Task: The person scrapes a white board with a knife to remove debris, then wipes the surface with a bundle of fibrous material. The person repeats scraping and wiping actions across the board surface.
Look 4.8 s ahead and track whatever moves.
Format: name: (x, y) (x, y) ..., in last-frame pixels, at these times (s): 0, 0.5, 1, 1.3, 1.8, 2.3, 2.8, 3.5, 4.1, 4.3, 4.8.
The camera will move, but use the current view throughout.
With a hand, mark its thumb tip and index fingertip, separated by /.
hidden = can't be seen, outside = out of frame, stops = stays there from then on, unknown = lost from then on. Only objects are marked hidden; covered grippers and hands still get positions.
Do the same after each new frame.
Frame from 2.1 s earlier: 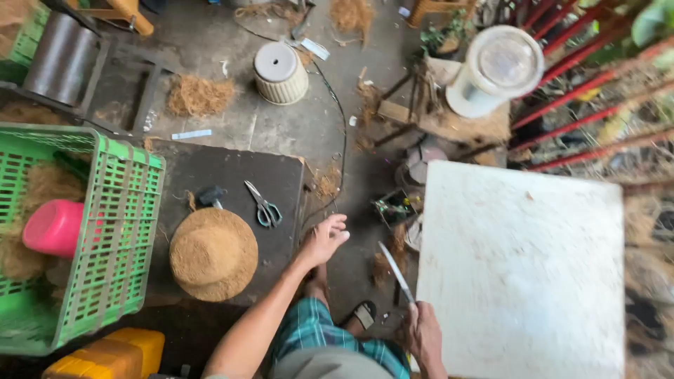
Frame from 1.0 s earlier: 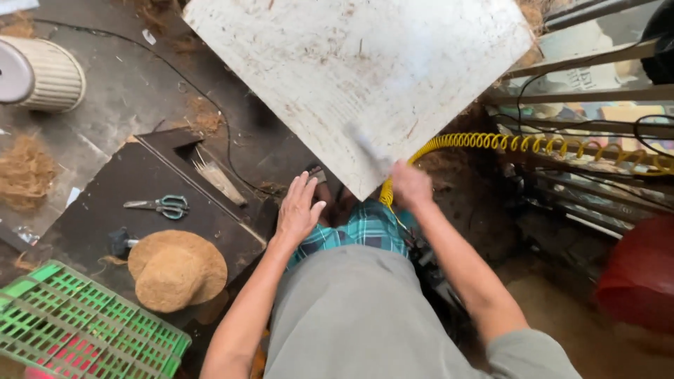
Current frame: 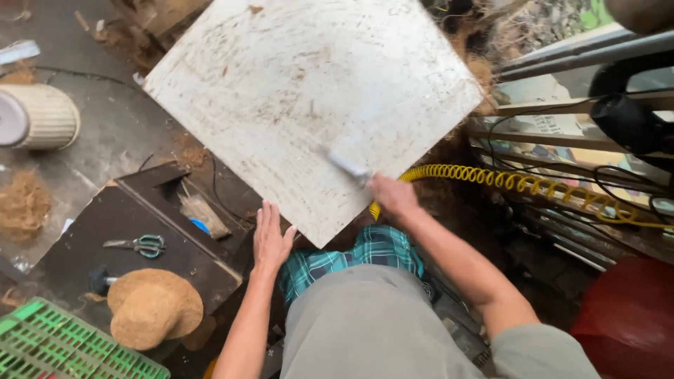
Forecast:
knife with black handle: (358, 174) (365, 204) (390, 178) (399, 168) (484, 111) (507, 98) (450, 173) (351, 146) (440, 86) (365, 134) (358, 130)
right hand: (364, 190)/(370, 190) (376, 215)/(384, 217) (402, 190)/(411, 193) (412, 174)/(419, 181) (490, 122)/(491, 137) (512, 100)/(506, 118) (455, 178)/(447, 191) (359, 170)/(345, 148) (444, 101)/(442, 91) (378, 151)/(370, 138) (445, 92)/(442, 76)

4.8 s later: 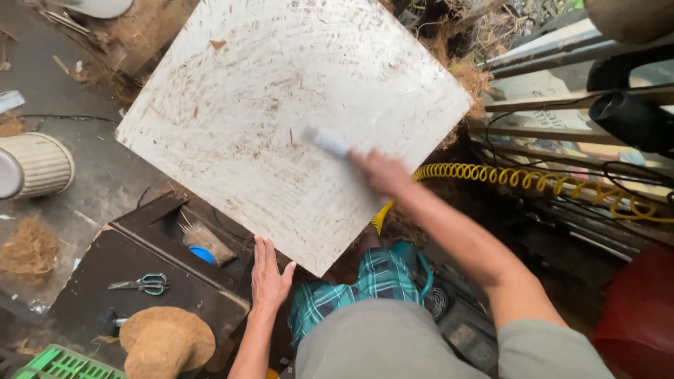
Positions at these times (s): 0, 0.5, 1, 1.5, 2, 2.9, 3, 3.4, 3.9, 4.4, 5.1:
knife with black handle: (342, 151) (296, 194) (279, 172) (314, 122) (402, 46) (366, 168) (362, 176) (355, 195) (344, 215) (406, 182) (374, 206)
left hand: (295, 265)/(268, 240) (296, 264)/(268, 239) (295, 265)/(269, 241) (293, 264)/(267, 240) (295, 266)/(268, 240) (290, 261)/(268, 235) (289, 261)/(268, 236) (289, 260)/(269, 233) (285, 259)/(266, 233) (282, 267)/(263, 241) (282, 254)/(267, 229)
right hand: (430, 102)/(425, 84) (319, 204)/(294, 193) (298, 190)/(280, 174) (327, 141)/(319, 134) (403, 66)/(401, 54) (373, 177)/(370, 170) (369, 187)/(366, 179) (361, 206)/(358, 197) (351, 227)/(351, 216) (410, 190)/(411, 185) (378, 218)/(381, 204)

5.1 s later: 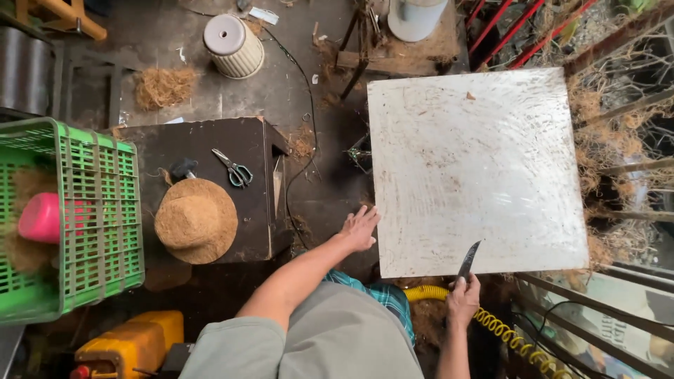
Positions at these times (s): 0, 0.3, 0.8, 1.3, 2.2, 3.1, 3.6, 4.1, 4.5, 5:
knife with black handle: (465, 270) (472, 268) (454, 277) (456, 278) (515, 241) (397, 207) (452, 219) (538, 227) (525, 216) (507, 192)
left hand: (373, 240)/(379, 216) (373, 241)/(379, 215) (374, 241)/(379, 215) (375, 241)/(380, 214) (368, 245)/(374, 218) (319, 255)/(318, 244) (308, 277)/(313, 273) (351, 261)/(357, 257) (425, 230)/(422, 223) (533, 249)/(508, 225)
right hand: (464, 279)/(469, 273) (470, 279)/(471, 273) (454, 287)/(455, 279) (457, 289)/(456, 281) (511, 246)/(521, 234) (404, 220)/(394, 200) (460, 228)/(456, 212) (538, 232)/(542, 221) (520, 212)/(532, 202) (510, 198)/(517, 188)

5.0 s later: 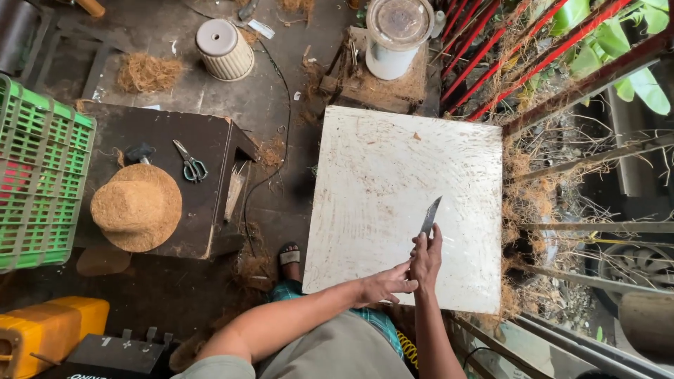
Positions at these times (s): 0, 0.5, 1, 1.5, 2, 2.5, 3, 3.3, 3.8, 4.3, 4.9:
knife with black handle: (425, 228) (420, 236) (416, 240) (410, 242) (409, 244) (404, 245) (399, 244) (400, 247) (483, 256) (435, 194) (328, 213)
left hand: (421, 282)/(415, 258) (420, 289)/(412, 263) (415, 293)/(407, 268) (410, 295)/(403, 271) (410, 296)/(402, 271) (405, 291)/(397, 265) (399, 288)/(394, 267) (378, 320)/(389, 273) (317, 266)/(314, 257) (289, 247)/(293, 241) (305, 237)/(306, 225)
right hand: (425, 234)/(436, 226) (421, 243)/(429, 235) (417, 247)/(424, 240) (411, 247)/(417, 240) (411, 249)/(416, 242) (404, 249)/(409, 241) (399, 248)/(405, 240) (402, 251)/(402, 247) (483, 255)/(496, 249) (433, 203)/(439, 189) (327, 217)/(325, 200)

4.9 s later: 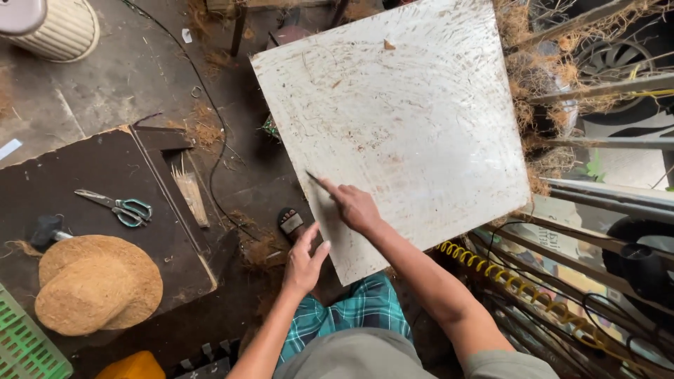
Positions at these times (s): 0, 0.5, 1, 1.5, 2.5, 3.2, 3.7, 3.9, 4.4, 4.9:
knife with black handle: (332, 193) (496, 122) (371, 68) (385, 81) (288, 196) (302, 215) (450, 132) (490, 113) (341, 81) (434, 103)
small tuft of brown fiber: (389, 45) (389, 45) (389, 45) (368, 69) (269, 202) (267, 223) (243, 268) hidden hidden hidden
left hand: (328, 242)/(318, 223) (330, 200)/(317, 171) (330, 193)/(318, 172) (304, 230)/(293, 217) (285, 246)/(276, 234) (257, 210)/(256, 206) (241, 270)/(229, 261) (239, 290)/(240, 297) (260, 247)/(261, 266) (270, 244)/(260, 238)
right hand: (333, 197)/(320, 180) (497, 114)/(503, 99) (371, 83)/(364, 52) (391, 89)/(376, 78) (287, 200)/(271, 194) (300, 216)/(288, 197) (451, 123)/(454, 112) (494, 95)/(495, 89) (346, 97)/(331, 64) (430, 105)/(431, 79)

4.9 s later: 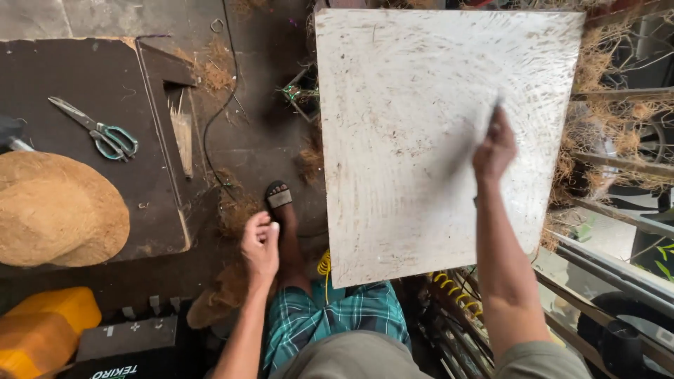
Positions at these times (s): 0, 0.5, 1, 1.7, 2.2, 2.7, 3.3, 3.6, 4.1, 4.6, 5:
knife with black handle: (492, 132) (379, 201) (432, 226) (375, 201) (517, 186) (403, 180) (526, 197) (434, 136) (472, 163) (364, 212) (485, 138)
left hand: (274, 225)/(264, 215) (309, 228)/(305, 220) (316, 215)/(307, 200) (286, 235)/(280, 222) (268, 242)/(265, 231) (299, 238)/(297, 225) (286, 245)/(285, 234) (288, 238)/(288, 228) (264, 249)/(264, 238) (274, 257)/(275, 244) (264, 257)/(266, 245)
right hand: (486, 132)/(500, 105) (378, 207)/(367, 181) (435, 215)/(444, 193) (370, 198)/(356, 178) (520, 174)/(537, 162) (397, 182)/(391, 152) (543, 187)/(538, 175) (426, 145)/(432, 112) (470, 162)/(481, 140) (346, 210)/(325, 199) (497, 114)/(494, 116)

